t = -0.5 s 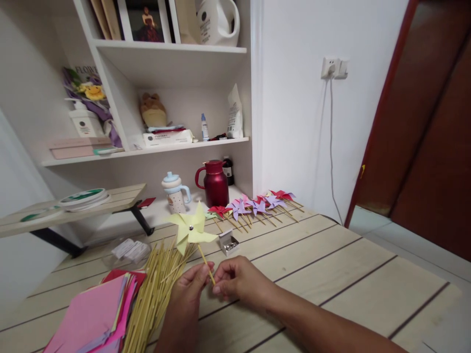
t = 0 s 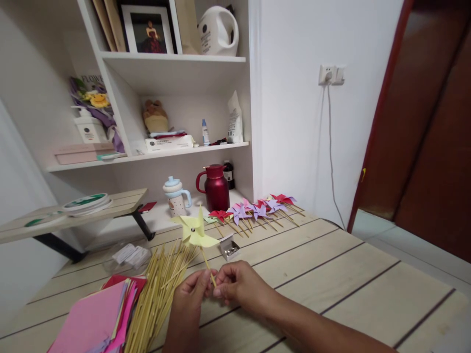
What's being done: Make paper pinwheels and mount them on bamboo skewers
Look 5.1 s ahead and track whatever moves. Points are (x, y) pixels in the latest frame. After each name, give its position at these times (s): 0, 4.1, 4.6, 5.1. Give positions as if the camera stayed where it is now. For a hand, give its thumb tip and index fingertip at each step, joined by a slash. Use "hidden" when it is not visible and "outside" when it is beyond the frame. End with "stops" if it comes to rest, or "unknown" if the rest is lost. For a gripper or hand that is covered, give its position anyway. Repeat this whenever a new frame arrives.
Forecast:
yellow paper pinwheel on a bamboo skewer: (195, 230) (235, 218) (233, 219) (233, 221)
right hand: (212, 295)/(220, 292) (259, 241)/(262, 236) (254, 244)/(256, 241) (257, 237)/(260, 235)

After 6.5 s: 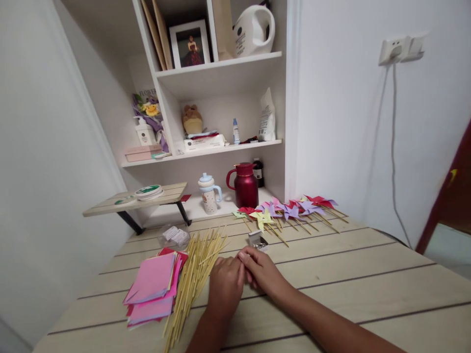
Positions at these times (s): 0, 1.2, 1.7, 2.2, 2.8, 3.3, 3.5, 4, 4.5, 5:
pink paper square with diagonal slits: (151, 277) (155, 274) (144, 247) (267, 245) (261, 242) (256, 251) (256, 251) (255, 256) (241, 250) (246, 254)
left hand: (241, 264)/(243, 270) (156, 274)/(156, 267) (137, 252)/(140, 253) (258, 264)/(267, 253) (230, 249)/(229, 233) (228, 238)/(234, 237) (229, 238)/(237, 241) (242, 254)/(238, 253) (235, 243)/(237, 242) (243, 257)/(244, 254)
right hand: (240, 253)/(243, 268) (239, 273)/(242, 281) (235, 264)/(237, 272) (271, 219)/(249, 237) (264, 237)/(264, 227) (256, 242)/(256, 229) (256, 244)/(255, 230) (256, 250)/(252, 233) (250, 248)/(248, 242) (252, 245)/(254, 248)

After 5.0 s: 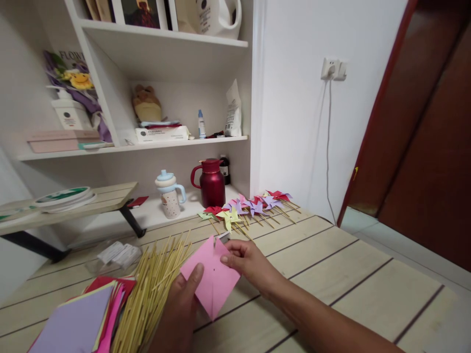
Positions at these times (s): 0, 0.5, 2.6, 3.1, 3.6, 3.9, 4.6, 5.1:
pink paper square with diagonal slits: (211, 276) (196, 267) (200, 263) (215, 264) (218, 273) (220, 273) (220, 259) (217, 264)
left hand: (208, 275)/(209, 271) (198, 263)/(195, 256) (212, 270)/(205, 272) (219, 271)/(213, 260) (216, 274)/(205, 249) (218, 275)/(208, 250) (219, 268)/(215, 268) (230, 284)/(223, 277)
right hand: (219, 258)/(221, 260) (222, 250)/(217, 238) (215, 267)/(218, 268) (222, 273)/(218, 236) (224, 281)/(224, 270) (222, 278)/(226, 271) (223, 258)/(218, 252) (218, 266)/(214, 256)

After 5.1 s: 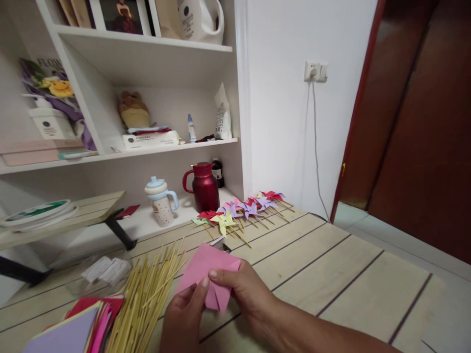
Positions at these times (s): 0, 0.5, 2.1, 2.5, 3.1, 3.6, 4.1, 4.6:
pink paper square with diagonal slits: (209, 275) (202, 276) (189, 269) (192, 270) (195, 273) (196, 274) (195, 276) (194, 271)
left hand: (223, 294)/(216, 288) (215, 284)/(210, 283) unknown
right hand: (210, 276)/(206, 265) (211, 267)/(211, 265) (203, 283)/(203, 286) (206, 276)/(211, 285) (209, 277)/(221, 285) (211, 277)/(222, 285) (210, 281)/(220, 288) (219, 254)/(216, 234)

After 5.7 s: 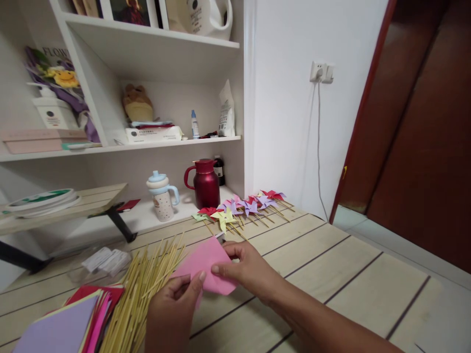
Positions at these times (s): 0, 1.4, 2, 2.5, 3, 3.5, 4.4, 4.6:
pink paper square with diagonal slits: (206, 268) (212, 262) (215, 257) (210, 266) (209, 267) (191, 269) stops
left hand: (210, 271)/(202, 278) (192, 266)/(187, 261) (224, 277)/(213, 264) (208, 274)/(209, 270) (209, 290)/(208, 273) (194, 297)/(191, 278) (193, 272)/(191, 272) (196, 272)/(193, 282)
right hand: (213, 270)/(210, 271) (215, 261)/(214, 262) (217, 253)/(214, 255) (209, 261)/(207, 262) (209, 263)/(206, 263) (226, 240)/(216, 241) (202, 285)/(196, 288) (203, 283)/(200, 289)

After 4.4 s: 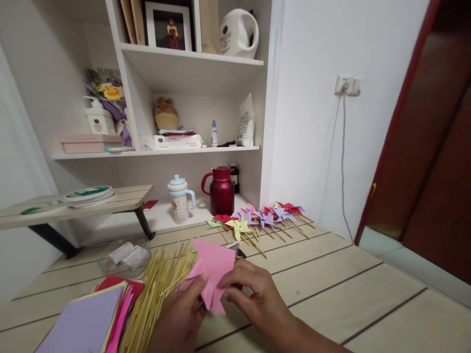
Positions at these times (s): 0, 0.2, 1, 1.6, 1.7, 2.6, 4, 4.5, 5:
pink paper square with diagonal slits: (211, 272) (212, 271) (220, 272) (221, 272) (221, 272) hidden (240, 255) (235, 269) (230, 274)
left hand: (213, 275)/(210, 275) (217, 276)/(213, 285) (230, 297)/(221, 295) (233, 284)/(232, 288) (230, 276)/(233, 287) unknown
right hand: (222, 290)/(216, 292) (222, 288)/(219, 293) (227, 282)/(238, 294) (228, 279)/(241, 289) (229, 279)/(241, 289) (241, 260)/(241, 241) (243, 257)/(237, 253) (239, 271)/(232, 267) (235, 276)/(228, 266)

